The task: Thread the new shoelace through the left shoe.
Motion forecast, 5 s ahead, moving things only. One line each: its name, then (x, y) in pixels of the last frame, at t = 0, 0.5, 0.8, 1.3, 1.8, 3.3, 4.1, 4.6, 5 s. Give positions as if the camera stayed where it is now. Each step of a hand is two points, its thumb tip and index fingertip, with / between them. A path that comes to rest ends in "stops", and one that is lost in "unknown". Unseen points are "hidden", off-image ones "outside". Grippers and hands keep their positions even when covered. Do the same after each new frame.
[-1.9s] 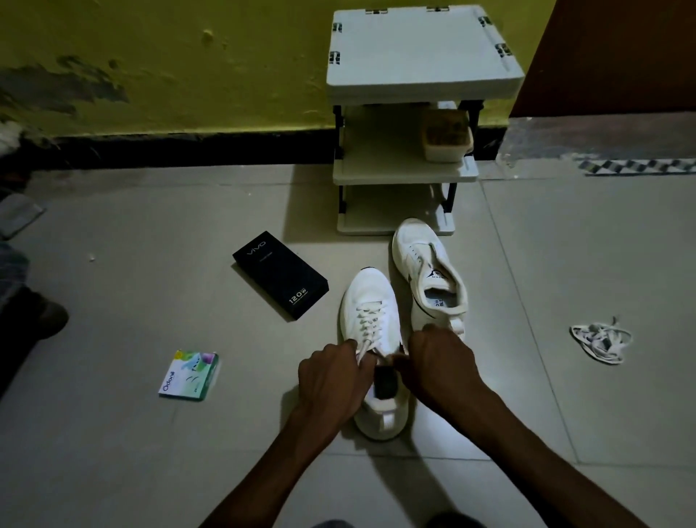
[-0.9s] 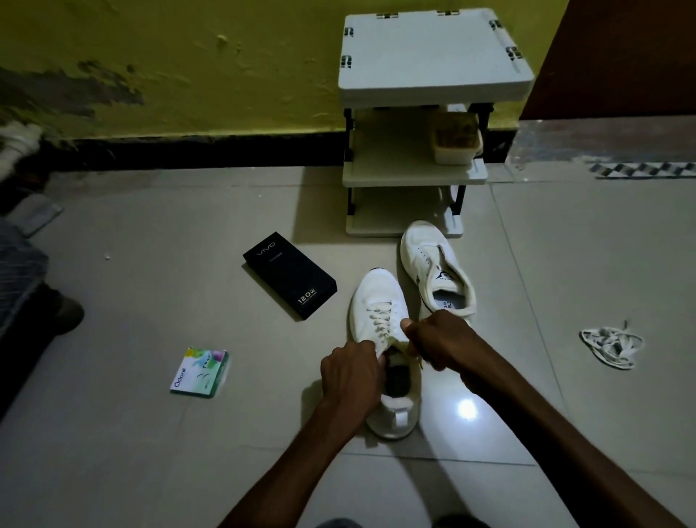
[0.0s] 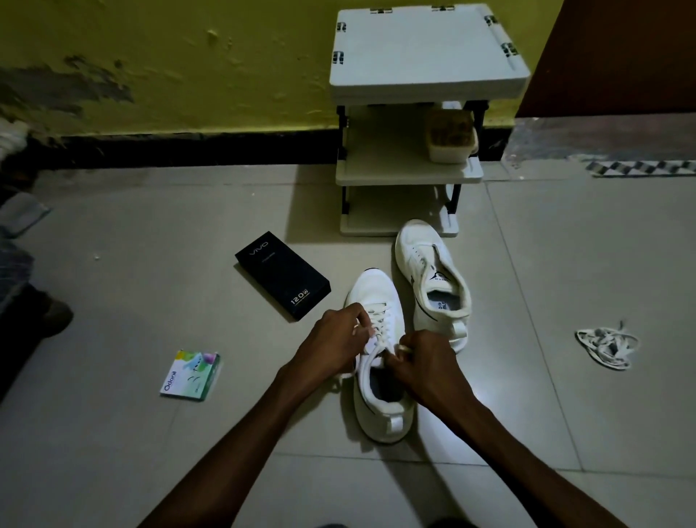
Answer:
left hand: (368, 327)/(367, 328) (373, 334)/(376, 334) (374, 339)/(375, 339) (375, 345)/(372, 341) (376, 341)/(366, 340) (364, 322)/(368, 326) (367, 322)/(361, 307) (358, 316)/(366, 300) (365, 320)/(363, 306)
right hand: (381, 352)/(402, 368) (382, 348)/(403, 366) (381, 351)/(397, 367) (383, 351)/(397, 368) (376, 351)/(394, 368) (379, 350)/(380, 353) stops

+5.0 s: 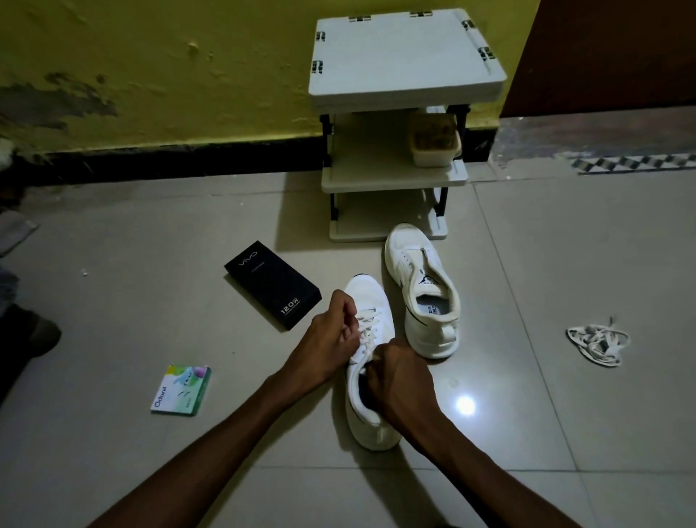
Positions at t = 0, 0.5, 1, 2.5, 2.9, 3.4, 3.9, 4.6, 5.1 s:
left hand: (354, 327)/(351, 314) (353, 332)/(347, 318) (359, 339)/(361, 336) (365, 321)/(369, 330) (369, 323)/(358, 335) (360, 324)/(364, 326) (350, 333)/(361, 328) (360, 319)/(366, 323) (361, 337)/(353, 342)

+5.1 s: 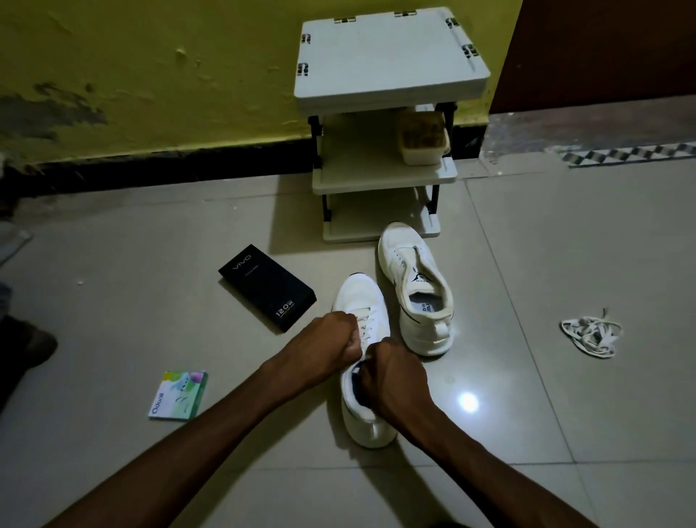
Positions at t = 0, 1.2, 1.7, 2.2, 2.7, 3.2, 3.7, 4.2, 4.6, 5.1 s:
left hand: (354, 337)/(347, 341) (356, 335)/(355, 339) (359, 334)/(360, 337) (350, 331)/(354, 316) (355, 337)/(359, 334) (370, 365)/(354, 330) (355, 351)/(345, 327) (363, 356)/(354, 322) (366, 353)/(344, 316) (362, 350)/(354, 317)
right hand: (357, 362)/(366, 355) (362, 354)/(365, 353) (365, 358)/(369, 359) (355, 358)/(363, 356) (366, 355)/(369, 365) (363, 356)/(379, 352) (374, 338)/(393, 365) (400, 353)/(410, 337) (370, 356)/(381, 320) (373, 350)/(377, 330)

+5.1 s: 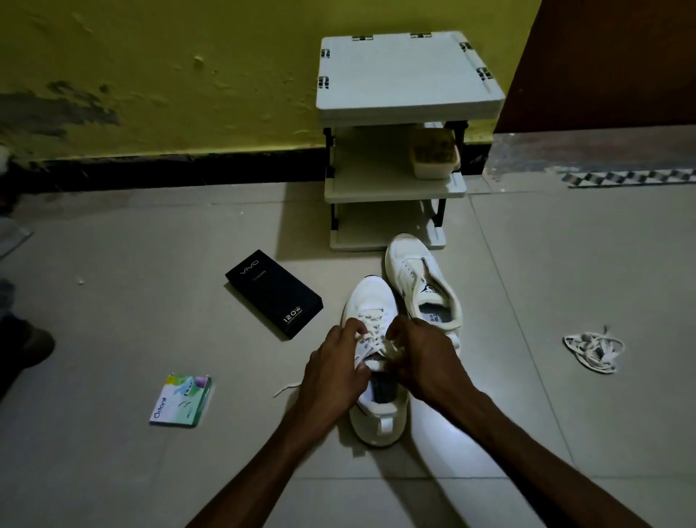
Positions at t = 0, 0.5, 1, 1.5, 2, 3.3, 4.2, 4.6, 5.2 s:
left hand: (372, 358)/(365, 325) (369, 357)/(361, 329) (368, 358)/(360, 333) (371, 358)/(361, 329) (370, 359)/(363, 328) (362, 360)/(357, 332) (356, 360)/(356, 340) stops
right hand: (384, 358)/(388, 338) (380, 331)/(376, 332) (384, 324)/(385, 326) (385, 327)/(383, 330) (386, 317)/(386, 320) (371, 339)/(383, 334) (369, 321)/(369, 316) (363, 332)/(360, 323) (367, 324)/(362, 310)

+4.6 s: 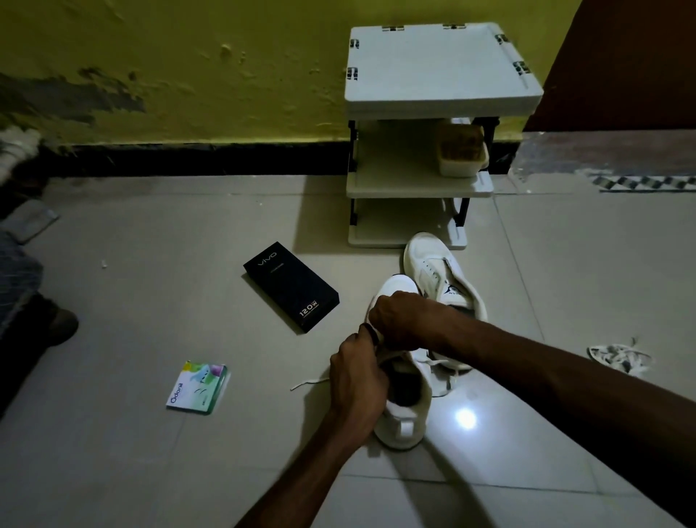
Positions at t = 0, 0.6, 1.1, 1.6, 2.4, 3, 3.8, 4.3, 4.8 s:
left hand: (371, 358)/(372, 337) (373, 357)/(375, 337) (376, 361)/(372, 332) (378, 358)/(375, 336) (387, 360)/(377, 343) (389, 360)/(375, 346) (386, 361)/(373, 340) (385, 360)/(376, 336) (379, 360)/(376, 339)
right hand: (382, 331)/(378, 322) (386, 323)/(381, 308) (393, 345)/(393, 334) (395, 330)/(406, 331) (409, 324)/(404, 330) (406, 350)/(421, 353) (410, 350)/(401, 346) (414, 344)/(401, 334) (409, 339)/(396, 327)

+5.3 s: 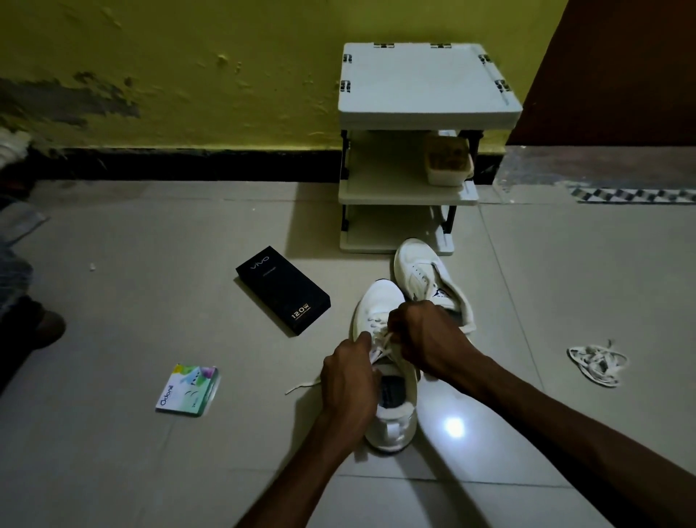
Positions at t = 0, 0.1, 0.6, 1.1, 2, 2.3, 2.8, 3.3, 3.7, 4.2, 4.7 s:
left hand: (376, 359)/(368, 335) (376, 360)/(366, 334) (376, 358)/(364, 344) (366, 366)/(362, 354) (370, 361)/(363, 347) (378, 362)/(366, 344) (390, 369)/(387, 355) (383, 361)/(379, 356) (385, 364)/(376, 355) (388, 375)/(384, 361) (382, 367)/(373, 332)
right hand: (407, 341)/(404, 341) (405, 339)/(401, 339) (380, 362)/(385, 352) (381, 362)/(397, 357) (380, 353)/(397, 351) (386, 342)/(399, 354) (404, 367)/(406, 363) (396, 362)/(412, 376) (399, 364)/(405, 361) (394, 359)/(404, 365) (403, 377)/(406, 365)

